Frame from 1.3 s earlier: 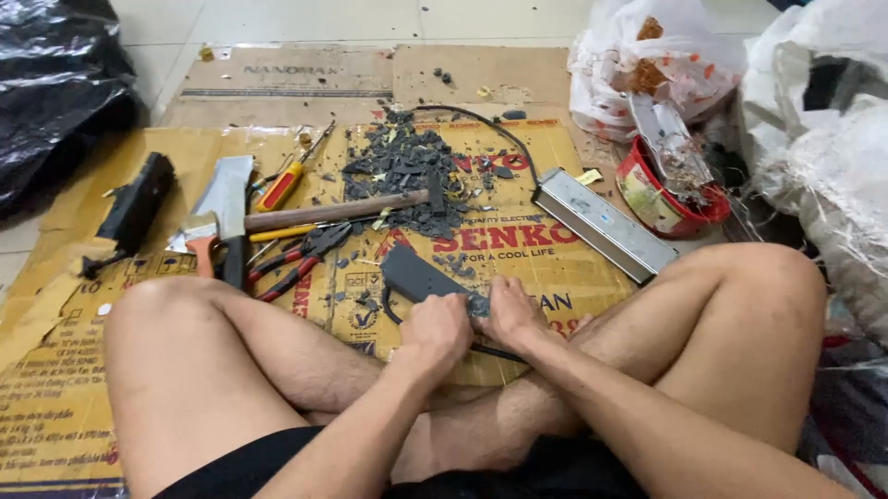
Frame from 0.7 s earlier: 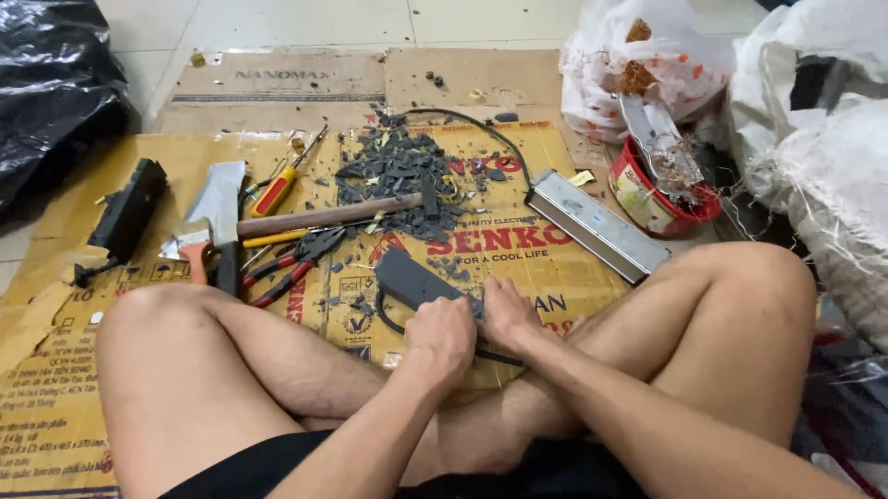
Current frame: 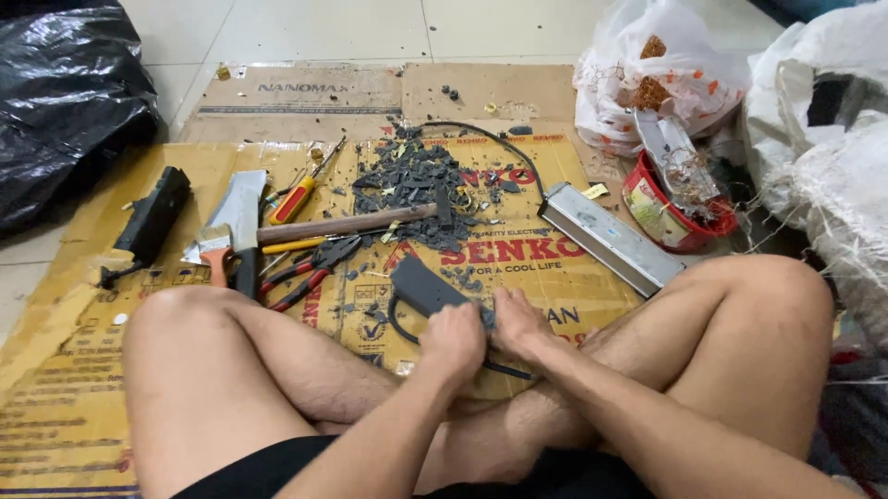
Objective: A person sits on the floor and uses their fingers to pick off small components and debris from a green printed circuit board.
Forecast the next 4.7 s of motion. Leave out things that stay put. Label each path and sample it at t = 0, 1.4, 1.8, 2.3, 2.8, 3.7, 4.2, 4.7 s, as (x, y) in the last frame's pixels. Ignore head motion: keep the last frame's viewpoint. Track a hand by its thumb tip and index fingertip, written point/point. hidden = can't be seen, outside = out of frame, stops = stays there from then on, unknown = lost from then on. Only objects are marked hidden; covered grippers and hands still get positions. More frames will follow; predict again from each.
left hand: (471, 321)/(474, 327) (464, 310)/(468, 326) (465, 326)/(464, 332) (459, 322)/(458, 335) (463, 337)/(474, 338) (478, 313)/(478, 320) (480, 329)/(482, 325) (477, 330)/(481, 339)
right hand: (490, 332)/(499, 309) (495, 321)/(498, 304) (480, 331)/(497, 308) (490, 329)/(487, 309) (482, 333)/(505, 312) (513, 321)/(510, 319) (500, 324)/(502, 329) (498, 333)/(501, 334)

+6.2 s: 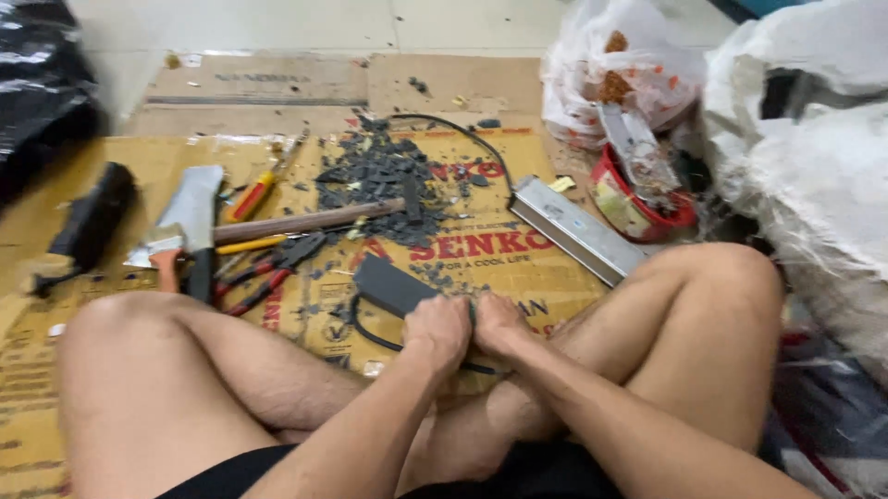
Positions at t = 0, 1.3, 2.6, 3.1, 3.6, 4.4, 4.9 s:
left hand: (456, 317)/(456, 326) (454, 325)/(453, 336) (461, 318)/(465, 313) (443, 314)/(456, 307) (441, 324)/(448, 326) (445, 322)/(451, 315) (450, 320)/(456, 316)

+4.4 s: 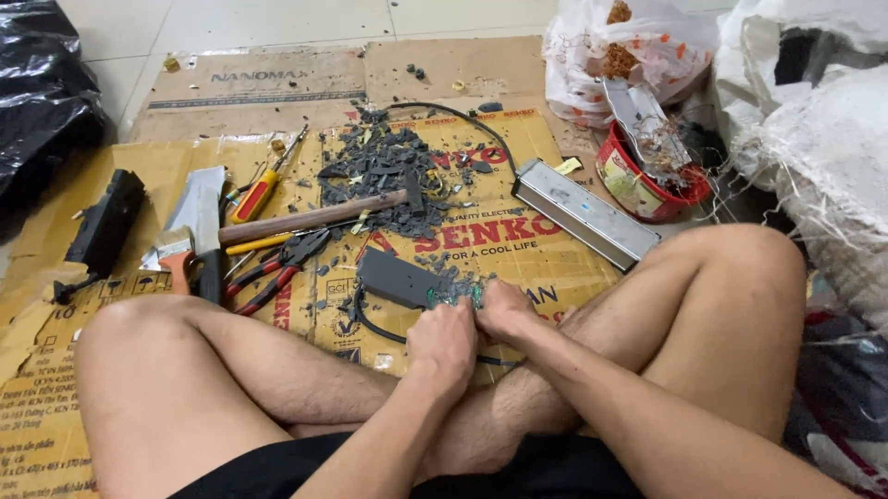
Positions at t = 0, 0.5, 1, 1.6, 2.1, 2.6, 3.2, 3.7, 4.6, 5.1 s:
green circuit board in grey potting with black cable: (426, 287) (425, 285) (429, 285) (428, 286) (429, 287) (424, 288) (437, 283) (424, 277) (445, 299) (471, 300)
small metal scraping tool: hidden hidden hidden hidden hidden hidden (343, 283) (372, 289) (393, 316) hidden
left hand: (456, 318)/(461, 310) (461, 315)/(466, 311) (468, 310)/(475, 312) (460, 331)/(466, 323) (455, 323)/(463, 318) (380, 297)/(384, 277) (338, 286)/(345, 283) (368, 304)/(378, 300) (386, 328)/(397, 322) (402, 336)/(414, 333)
right hand: (475, 317)/(487, 315) (478, 315)/(487, 315) (480, 314)/(488, 313) (475, 320)/(484, 320) (471, 323)/(484, 322) (441, 312)/(442, 268) (408, 261)/(475, 274) (423, 317)/(413, 272) (437, 315)/(431, 280) (437, 309)/(439, 277)

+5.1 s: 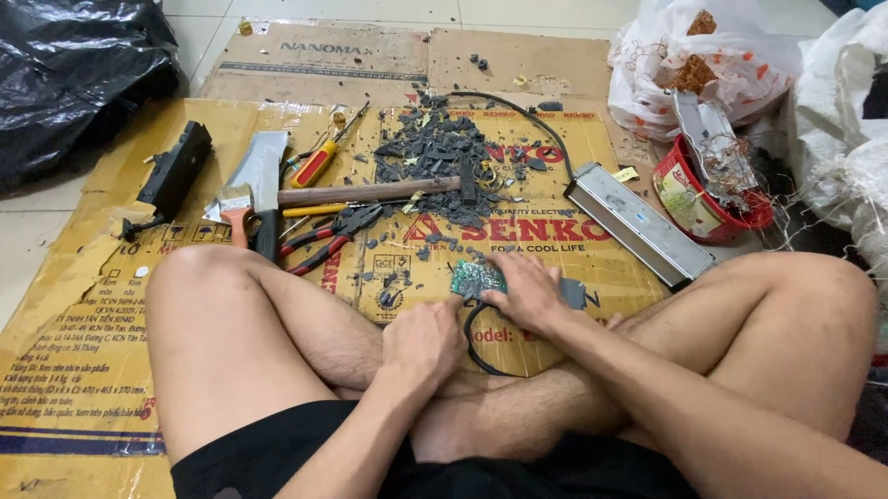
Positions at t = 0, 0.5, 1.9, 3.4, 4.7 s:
green circuit board in grey potting with black cable: (516, 288) (517, 290) (505, 312) stops
right hand: (482, 293)/(487, 263) (482, 295)/(488, 271) (483, 296)/(500, 278) (478, 303)/(501, 287) (476, 299)/(502, 279)

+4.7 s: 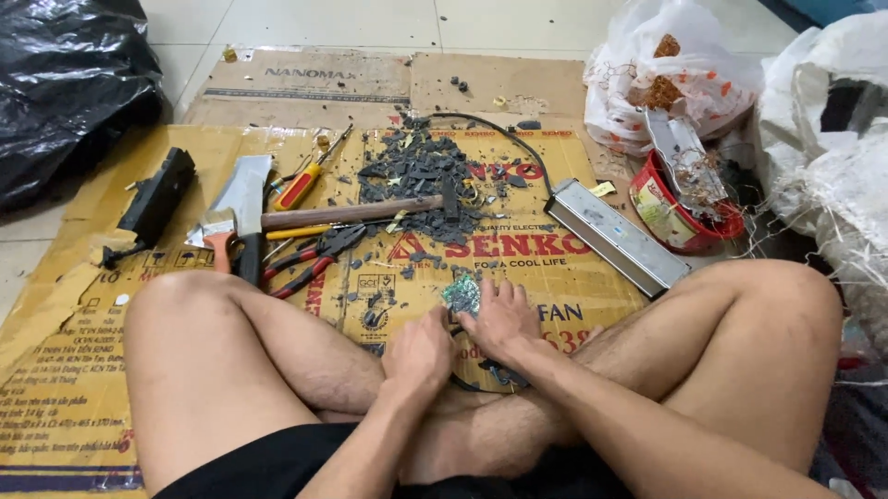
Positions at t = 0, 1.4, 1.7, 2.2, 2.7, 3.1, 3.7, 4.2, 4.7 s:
green circuit board in grey potting with black cable: (486, 324) (487, 329) (486, 325) (487, 326) (486, 326) (489, 323) (485, 326) (497, 299) (495, 299)
right hand: (460, 313)/(486, 292) (462, 316)/(489, 295) (462, 312)/(489, 290) (462, 313)/(489, 292) (460, 314)/(488, 294) (462, 316)/(487, 295) (461, 315)/(485, 296) (475, 322)/(467, 286) (463, 319)/(462, 287)

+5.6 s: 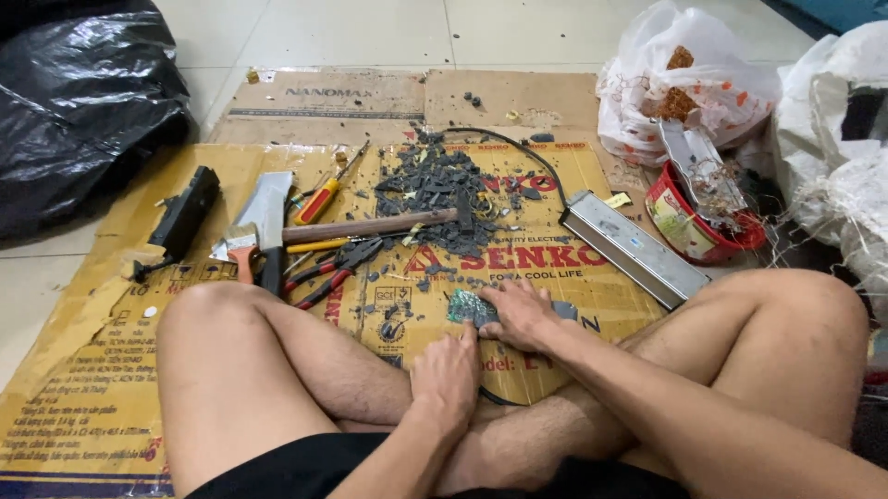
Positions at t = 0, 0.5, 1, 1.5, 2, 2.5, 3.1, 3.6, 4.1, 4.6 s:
left hand: (461, 352)/(468, 329) (473, 330)/(465, 325) (460, 345)/(464, 326) (465, 344)/(473, 338) (479, 352)/(483, 341) (460, 338)/(470, 329) (458, 333)/(471, 321) (456, 319)/(461, 305) (454, 335)/(463, 335) (452, 343)/(462, 341)
right hand: (482, 330)/(480, 299) (485, 327)/(485, 301) (494, 321)/(497, 284) (490, 322)/(492, 296) (493, 322)/(493, 295) (490, 323)/(492, 294) (488, 324)/(492, 295) (484, 322)/(490, 294) (497, 322)/(489, 292) (485, 310)/(487, 288)

